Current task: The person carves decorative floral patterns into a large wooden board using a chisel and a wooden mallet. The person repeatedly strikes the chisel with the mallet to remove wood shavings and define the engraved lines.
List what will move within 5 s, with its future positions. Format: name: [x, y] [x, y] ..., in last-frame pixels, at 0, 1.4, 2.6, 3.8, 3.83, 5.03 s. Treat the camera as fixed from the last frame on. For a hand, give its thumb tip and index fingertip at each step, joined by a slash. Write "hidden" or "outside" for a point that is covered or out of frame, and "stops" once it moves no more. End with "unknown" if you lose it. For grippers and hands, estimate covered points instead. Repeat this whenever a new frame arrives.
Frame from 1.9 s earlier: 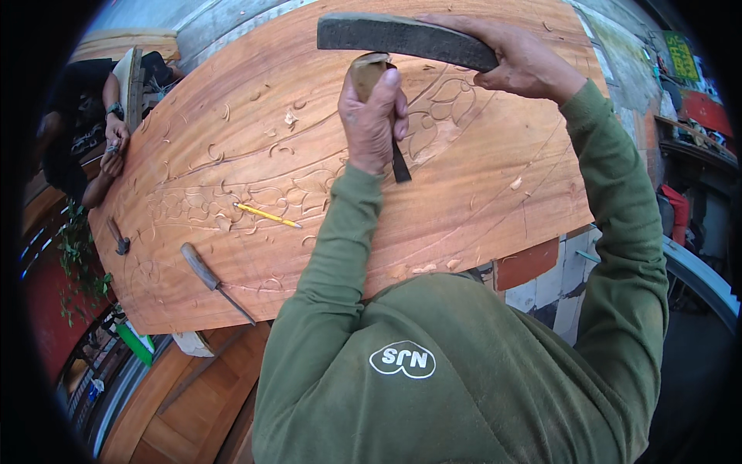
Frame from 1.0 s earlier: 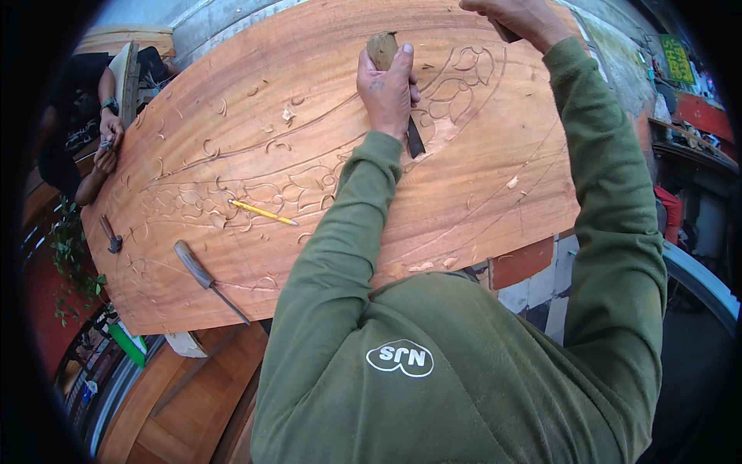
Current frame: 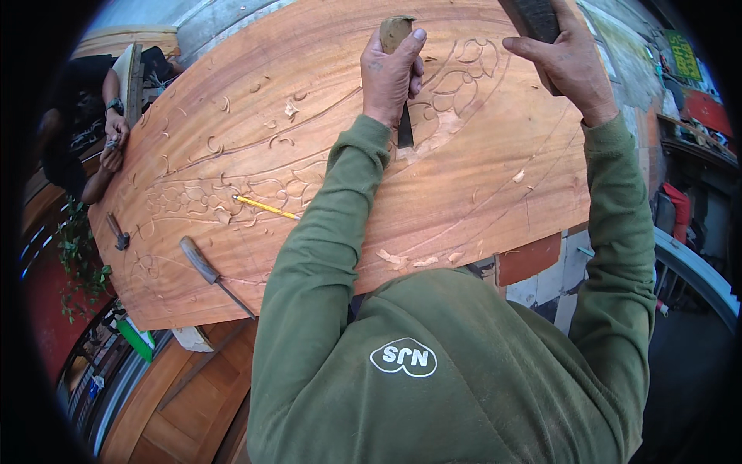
wide flat chisel with wooden handle: [400, 81] [406, 91] [403, 97] [476, 159] [476, 158] [468, 144]
dark wooden block mallet: [537, 23] [464, 15] [487, 14] [622, 206] [623, 207] [551, 164]
left hand: [423, 31]/[414, 37] [430, 48]/[421, 58] [426, 55]/[415, 61] [531, 188]/[527, 151] [531, 187]/[525, 150] [528, 160]/[502, 133]
right hand: [512, 42]/outside [490, 58]/outside [479, 48]/outside [583, 223]/[602, 210] [585, 226]/[604, 213] [519, 207]/[550, 168]

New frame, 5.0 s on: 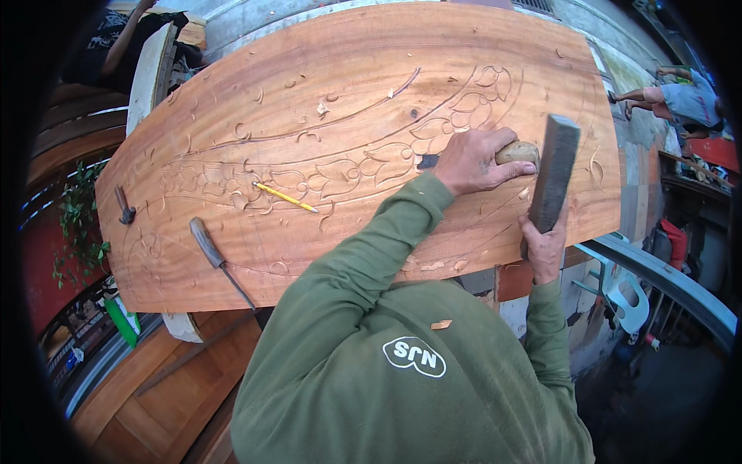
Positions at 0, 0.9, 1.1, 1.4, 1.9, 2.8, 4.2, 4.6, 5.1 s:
wide flat chisel with wooden handle: [479, 158] [389, 234] [394, 222] [392, 217] [379, 237] [345, 184] [359, 187] [356, 192] [471, 316]
dark wooden block mallet: [552, 183] [543, 196] [548, 197] [566, 208] [573, 216] [563, 187] [301, 186] [274, 182] [338, 100]
left hand: [532, 174]/[510, 150] [425, 231]/[424, 183] [431, 210]/[412, 164] [428, 209]/[417, 169] [415, 232]/[409, 202] [344, 160]/[318, 146] [371, 161]/[338, 153] [377, 162]/[342, 151] [489, 311]/[500, 293]
right hand: [521, 221]/[551, 187] [516, 224]/[528, 204] [523, 227]/[529, 205] [538, 221]/[546, 205] [547, 219]/[557, 206] [516, 208]/[553, 173] [351, 149]/[286, 165] [334, 151]/[263, 166] [448, 136]/[358, 91]

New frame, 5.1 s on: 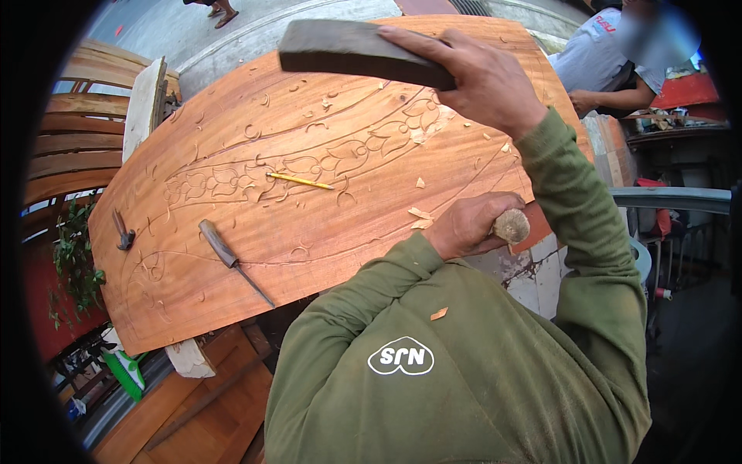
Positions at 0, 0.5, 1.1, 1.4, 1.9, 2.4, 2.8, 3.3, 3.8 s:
wide flat chisel with wooden handle: [501, 227] [410, 189] [410, 189] [410, 183] [412, 190] [412, 189] [352, 184] [348, 190] [348, 190]
dark wooden block mallet: [369, 53] [535, 150] [542, 146] [542, 139] [540, 147] [540, 151] [554, 157] [558, 167] [558, 167]
left hand: [512, 235]/[517, 203] [425, 195]/[413, 150] [426, 196]/[407, 149] [430, 192]/[410, 148] [433, 197]/[415, 154] [431, 194]/[417, 154] [372, 167]/[350, 138] [479, 139]/[437, 140] [527, 150]/[480, 150]
right hand: [441, 83]/[382, 47] [512, 181]/[516, 168] [516, 176]/[520, 160] [523, 179]/[546, 142] [520, 180]/[550, 153] [515, 177]/[546, 151] [533, 166]/[555, 141] [581, 182]/[590, 179] [598, 199]/[607, 199]

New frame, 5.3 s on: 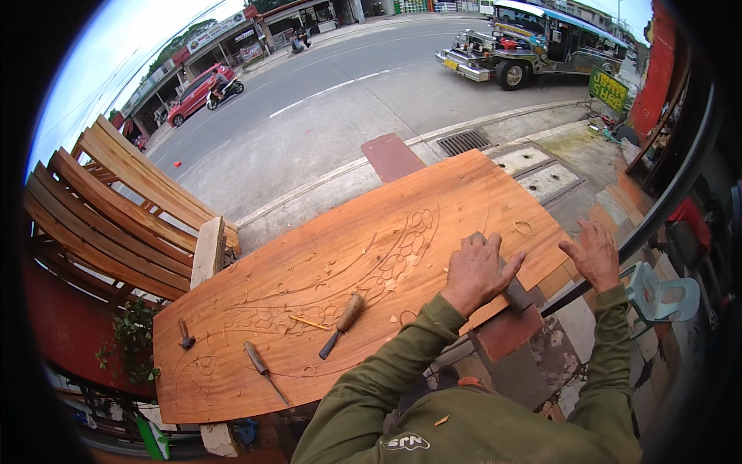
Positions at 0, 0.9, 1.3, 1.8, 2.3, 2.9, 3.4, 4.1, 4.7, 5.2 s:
left hand: [517, 251]/[486, 249] [262, 357]/[261, 376] [368, 308]/[356, 304] [381, 322]/[362, 300] [357, 318]/[334, 304] [243, 429]/[247, 436] [241, 405]/[245, 397] [243, 405]/[250, 400] [238, 408]/[245, 404] [300, 335]/[289, 329]
right hand: [563, 244]/[585, 223] [325, 312]/[341, 275] [445, 257]/[456, 228] [480, 338]/[490, 320] [433, 313]/[437, 287] [447, 356]/[444, 362] [459, 317]/[452, 311] [473, 314]/[465, 311] [470, 320]/[458, 317] [457, 371]/[454, 371]

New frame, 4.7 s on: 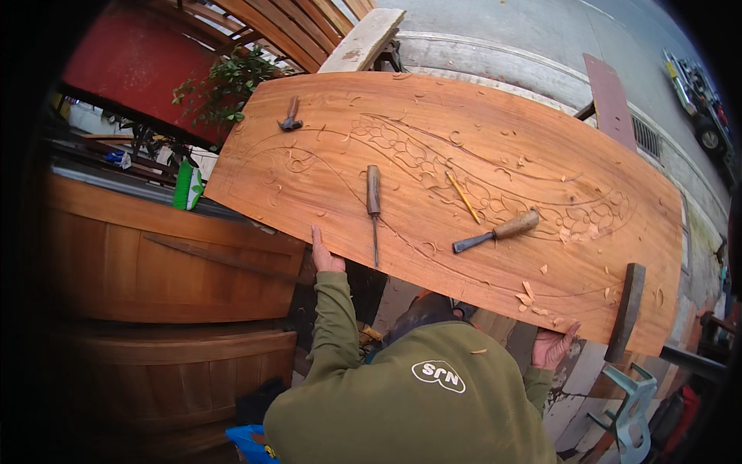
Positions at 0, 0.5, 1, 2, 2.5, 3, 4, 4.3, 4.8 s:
wide flat chisel with wooden handle: [497, 233] [497, 233] [449, 206] [435, 209] stops
yellow pencil: [464, 197] [464, 197] [440, 178] [420, 184] stops
left hand: [311, 227]/[319, 222] [450, 208]/[440, 190] [462, 211]/[451, 195] [311, 136]/[303, 126] [336, 191]/[345, 172] [383, 204]/[370, 180] [384, 209]/[369, 188] [386, 213]/[371, 192] [381, 212]/[367, 194]
right hand: [580, 324]/[570, 306] [533, 349]/[526, 340] [531, 342]/[532, 333] [462, 326]/[479, 323] [492, 329]/[507, 325] [516, 356]/[528, 352] [581, 314]/[601, 310] [576, 293]/[597, 283] [587, 307]/[589, 294]

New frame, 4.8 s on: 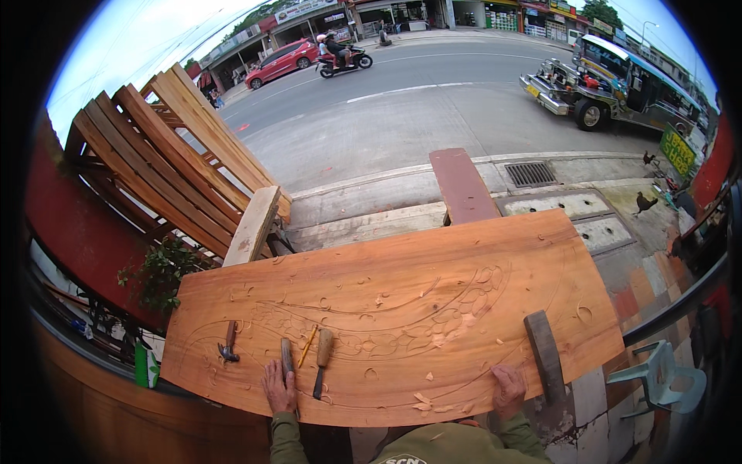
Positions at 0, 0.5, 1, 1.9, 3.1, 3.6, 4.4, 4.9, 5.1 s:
left hand: [291, 373]/[278, 361] [286, 370]/[274, 358] [289, 369]/[276, 356] [282, 366]/[275, 357] [429, 361]/[414, 364] [421, 372]/[405, 368] [370, 337]/[353, 344] [421, 395]/[408, 402] [438, 384]/[426, 386]
right hand: [501, 379]/[495, 369] [492, 387]/[485, 378] [499, 380]/[490, 370] [495, 371]/[496, 359] [529, 352]/[542, 328] [524, 361]/[544, 336] [496, 385]/[515, 363] [485, 362]/[495, 338] [471, 379]/[480, 357]

